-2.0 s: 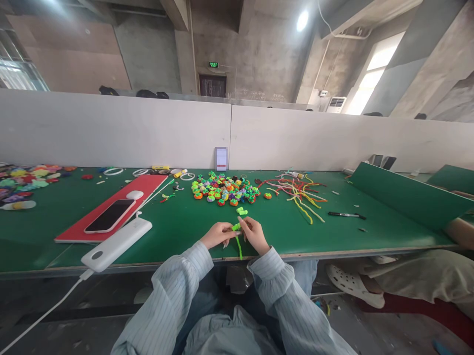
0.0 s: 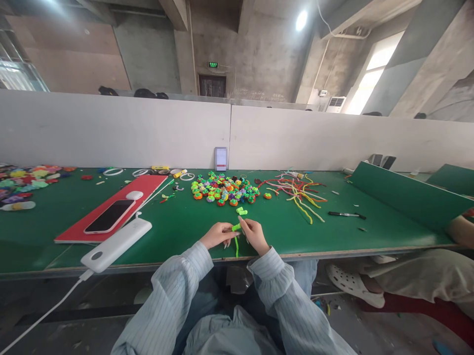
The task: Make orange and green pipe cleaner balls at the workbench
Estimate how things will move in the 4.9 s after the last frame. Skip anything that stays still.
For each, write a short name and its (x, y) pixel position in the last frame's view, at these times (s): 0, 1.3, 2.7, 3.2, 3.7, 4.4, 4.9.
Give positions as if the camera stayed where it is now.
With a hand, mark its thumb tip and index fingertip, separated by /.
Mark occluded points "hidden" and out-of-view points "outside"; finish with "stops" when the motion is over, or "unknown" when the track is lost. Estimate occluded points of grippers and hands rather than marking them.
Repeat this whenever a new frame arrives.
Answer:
right hand: (240, 218)/(247, 232) (238, 220)/(240, 228) (240, 219)/(246, 234) (241, 218)/(244, 229) (241, 218)/(247, 231) (240, 219)/(240, 225) (240, 218)/(246, 227)

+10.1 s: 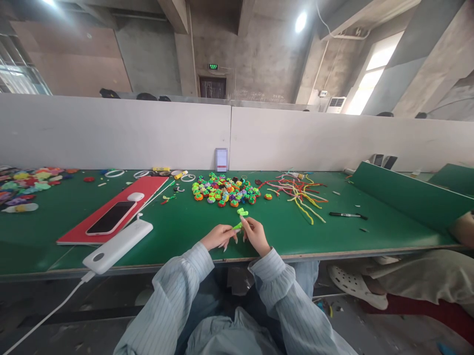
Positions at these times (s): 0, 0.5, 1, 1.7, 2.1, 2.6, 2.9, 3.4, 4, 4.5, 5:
left hand: (239, 230)/(235, 240) (241, 233)/(236, 239) (239, 231)/(236, 239) (239, 230)/(235, 235) (231, 216)/(231, 228) stops
right hand: (241, 218)/(242, 227) (243, 218)/(250, 232) (245, 216)/(255, 231) (247, 215)/(249, 230) (246, 216)/(249, 229) (244, 217)/(246, 228) (245, 216)/(244, 226) (239, 218)/(235, 224) stops

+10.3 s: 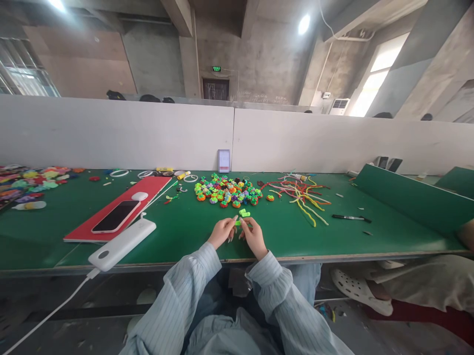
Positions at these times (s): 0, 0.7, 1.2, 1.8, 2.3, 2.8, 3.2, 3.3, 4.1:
right hand: (241, 220)/(241, 223) (241, 220)/(244, 233) (239, 222)/(239, 222) (240, 220)/(243, 234) (240, 221)/(240, 222) (241, 221)/(239, 227) (241, 221)/(243, 233) (241, 220)/(243, 232) (242, 219)/(241, 228)

